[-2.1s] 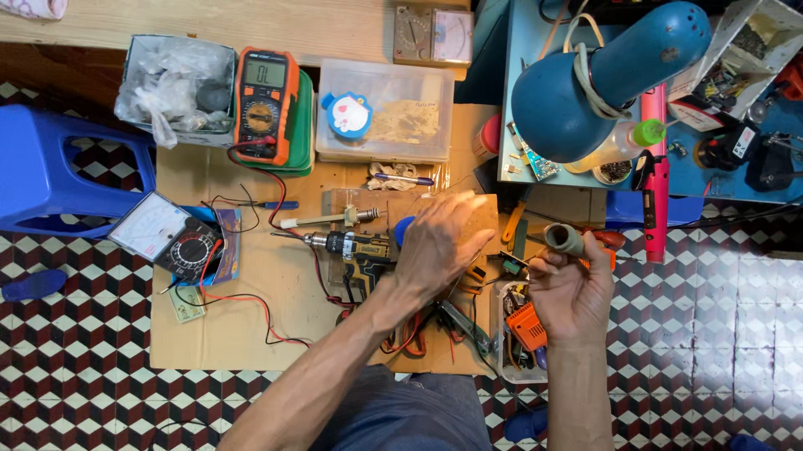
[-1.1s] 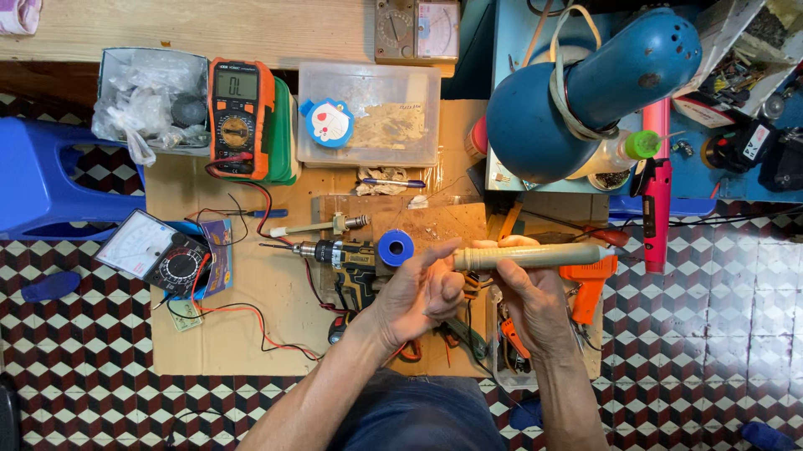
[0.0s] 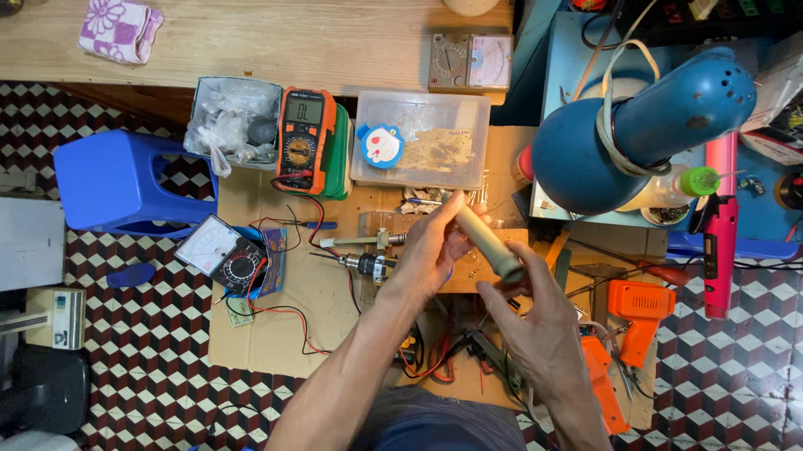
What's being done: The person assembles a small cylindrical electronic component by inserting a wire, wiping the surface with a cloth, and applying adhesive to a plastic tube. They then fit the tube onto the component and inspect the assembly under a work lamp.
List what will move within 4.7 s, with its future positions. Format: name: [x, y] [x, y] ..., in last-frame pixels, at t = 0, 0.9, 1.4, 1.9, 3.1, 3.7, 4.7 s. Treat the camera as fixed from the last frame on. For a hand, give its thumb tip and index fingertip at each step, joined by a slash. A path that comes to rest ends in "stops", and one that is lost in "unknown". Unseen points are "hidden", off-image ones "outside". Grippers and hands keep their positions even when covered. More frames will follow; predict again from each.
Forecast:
gray-green plastic tube with white nozzle: [486, 241] [462, 225] hidden hidden [336, 337] [405, 421] [432, 355]
crumpled white cloth: [423, 199] [423, 199] [423, 199] [430, 202] [381, 321] [468, 397] [496, 429]
left hand: [461, 199]/[476, 207] [450, 180]/[465, 184] [404, 207]/[399, 197] [425, 205]/[411, 192] [365, 333]/[367, 310] [450, 387]/[460, 377] [368, 311]/[396, 306]
right hand: [480, 293]/[509, 249] [528, 272]/[541, 241] [587, 344]/[600, 325] [551, 394]/[570, 380] [392, 335]/[393, 322] [460, 405]/[467, 389] [507, 420]/[504, 401]

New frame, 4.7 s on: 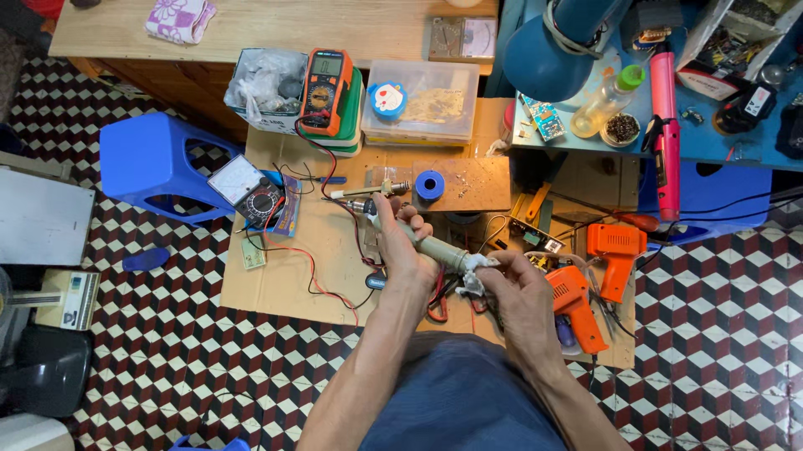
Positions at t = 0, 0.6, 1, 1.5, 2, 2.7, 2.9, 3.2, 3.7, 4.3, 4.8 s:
gray-green plastic tube with white nozzle: [424, 242] [411, 223] [399, 209] [402, 216] [382, 222] [386, 230] [400, 230] [408, 230] [411, 262] [443, 250] [411, 247]
crumpled white cloth: [474, 273] [461, 262] [446, 234] [442, 242] [440, 274] [460, 268] [454, 299] [489, 305] [457, 290] [462, 254] [445, 261]
metal tweezers: [610, 321] [610, 321] [610, 321] [610, 321] [610, 321] [610, 321] [610, 321] [610, 321] [609, 334] [643, 399] [531, 399]
left hand: [372, 196]/[395, 201] [352, 168]/[379, 174] [342, 156]/[366, 166] [343, 160]/[367, 171] [321, 165]/[355, 171] [358, 183]/[380, 213] [373, 180]/[396, 220] [387, 191]/[405, 207] [398, 241]/[411, 238] [424, 231]/[437, 240] [397, 225]/[419, 238]
right hand: [483, 269]/[482, 263] [471, 257]/[467, 258] [453, 261]/[471, 224] [454, 257]/[454, 234] [448, 256]/[440, 255] [452, 277]/[456, 266] [454, 279]/[449, 278] [525, 308]/[516, 298] [610, 333]/[619, 334] [661, 410]/[668, 412] [571, 371]/[568, 359]

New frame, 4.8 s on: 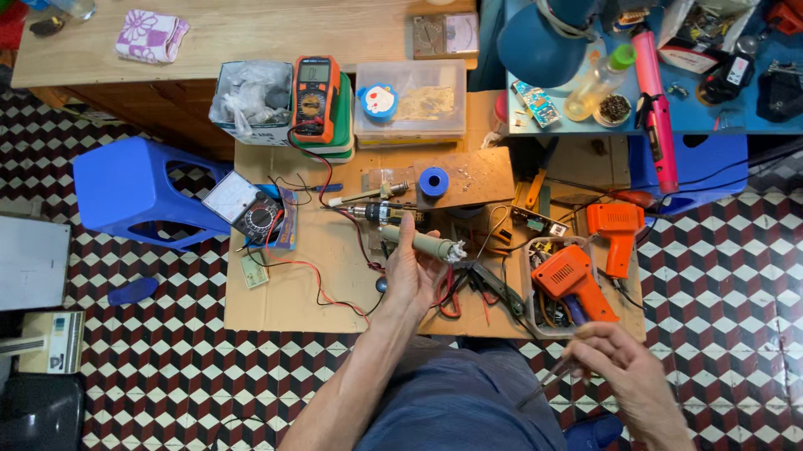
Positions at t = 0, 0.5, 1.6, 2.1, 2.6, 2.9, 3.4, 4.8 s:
gray-green plastic tube with white nozzle: [419, 242] [383, 238] [375, 216] [395, 207] [394, 207] [394, 198] [401, 192] [408, 193]
crumpled white cloth: [455, 252] [420, 246] hidden hidden hidden hidden hidden hidden
metal tweezers: [552, 378] [450, 275] [443, 249] [445, 247] [447, 245] hidden hidden hidden
left hand: [404, 221]/[425, 233] [368, 217]/[383, 229] [377, 192]/[376, 201] [381, 189]/[398, 190] [386, 189]/[397, 197] [379, 183]/[396, 178] [396, 182]/[410, 178] [395, 187]/[415, 174]
right hand: [591, 345]/[585, 334] [464, 303]/[460, 288] [448, 265]/[451, 246] [444, 252]/[440, 266] [444, 249]/[445, 251] [448, 242]/[439, 256] [445, 235]/[438, 250] [467, 234]/[456, 253]

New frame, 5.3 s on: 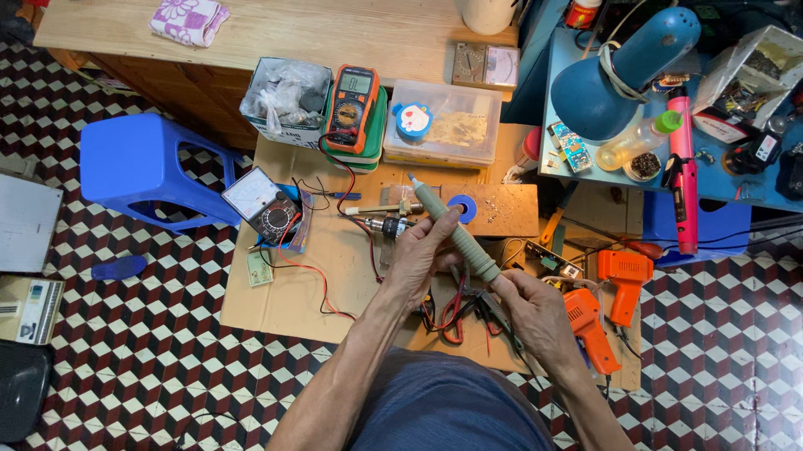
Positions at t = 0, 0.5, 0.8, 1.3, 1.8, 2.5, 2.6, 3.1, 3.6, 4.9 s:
gray-green plastic tube with white nozzle: [454, 231] [453, 231] [462, 233] [465, 233] [457, 227] [458, 225] [457, 224] [454, 221] [456, 214] [429, 215]
left hand: [449, 216]/[459, 219] [449, 216]/[451, 215] [453, 222]/[461, 210] [461, 213]/[464, 211] [453, 200]/[462, 202] [446, 196]/[455, 182] [438, 196]/[449, 180] [434, 189]/[448, 179] [430, 183]/[445, 177] [380, 162]/[407, 176]

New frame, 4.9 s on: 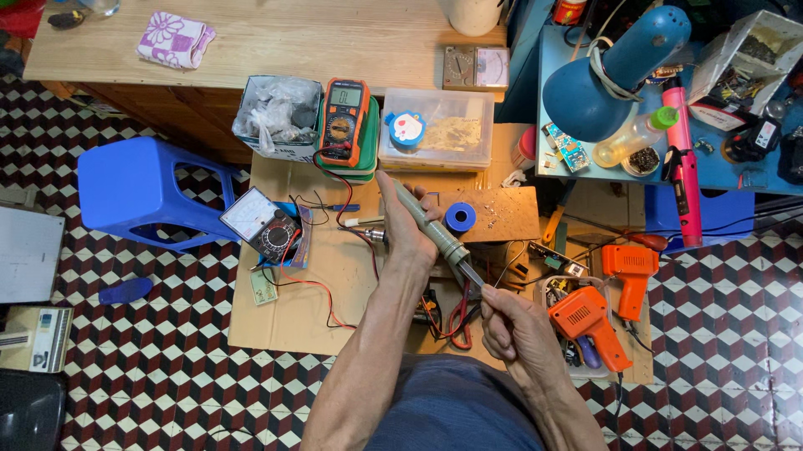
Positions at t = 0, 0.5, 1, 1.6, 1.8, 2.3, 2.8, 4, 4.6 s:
gray-green plastic tube with white nozzle: [428, 224] [423, 214] [426, 211] [416, 191] [444, 214] [474, 221] [470, 218] [445, 248] [382, 249]
crumpled white cloth: hidden hidden hidden [486, 241] [510, 217] [486, 197] [486, 202] [514, 207] [429, 194]
metal tweezers: [472, 276] [477, 273] [482, 270] [516, 274] [535, 251] [511, 227] [507, 232] [540, 235] [454, 181]
left hand: [374, 175]/[403, 187] [365, 166]/[398, 178] [370, 155]/[393, 172] [371, 144]/[401, 147] [406, 169]/[432, 169] [441, 180]/[465, 178] [437, 176]/[463, 172] [425, 202]/[440, 207] [345, 224]/[371, 229]
right hand: [493, 289]/[491, 316] [505, 293]/[502, 319] [513, 292]/[511, 317] [544, 303]/[540, 324] [553, 286]/[543, 306] [526, 259]/[514, 279] [524, 262]/[511, 277] [555, 255]/[548, 271] [463, 167]/[467, 197]

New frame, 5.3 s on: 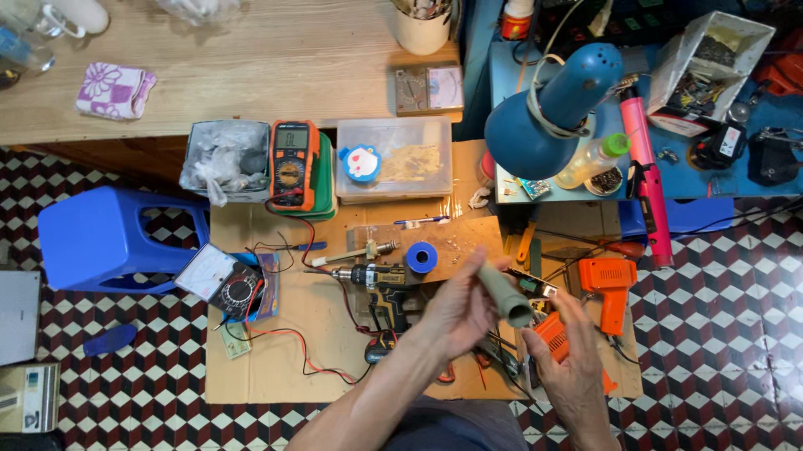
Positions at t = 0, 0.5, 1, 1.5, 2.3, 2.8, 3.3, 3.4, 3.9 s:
gray-green plastic tube with white nozzle: [503, 293] [535, 230] [499, 215] [471, 196] [476, 204] [458, 192] [298, 230] [296, 254] hidden
left hand: [470, 251]/[498, 263] [499, 252]/[509, 260] [485, 218]/[486, 171] [466, 204]/[473, 176] [474, 214]/[478, 184] [457, 204]/[451, 186] [320, 239]/[312, 240] [318, 256]/[316, 269] [351, 258]/[352, 251]
right hand: [527, 336]/[552, 303] [518, 231]/[528, 212] [479, 218]/[490, 189] [471, 199]/[472, 178] [475, 209]/[477, 194] [507, 219]/[506, 209] [503, 298]/[499, 293] [497, 304]/[490, 305] [554, 390]/[563, 369]

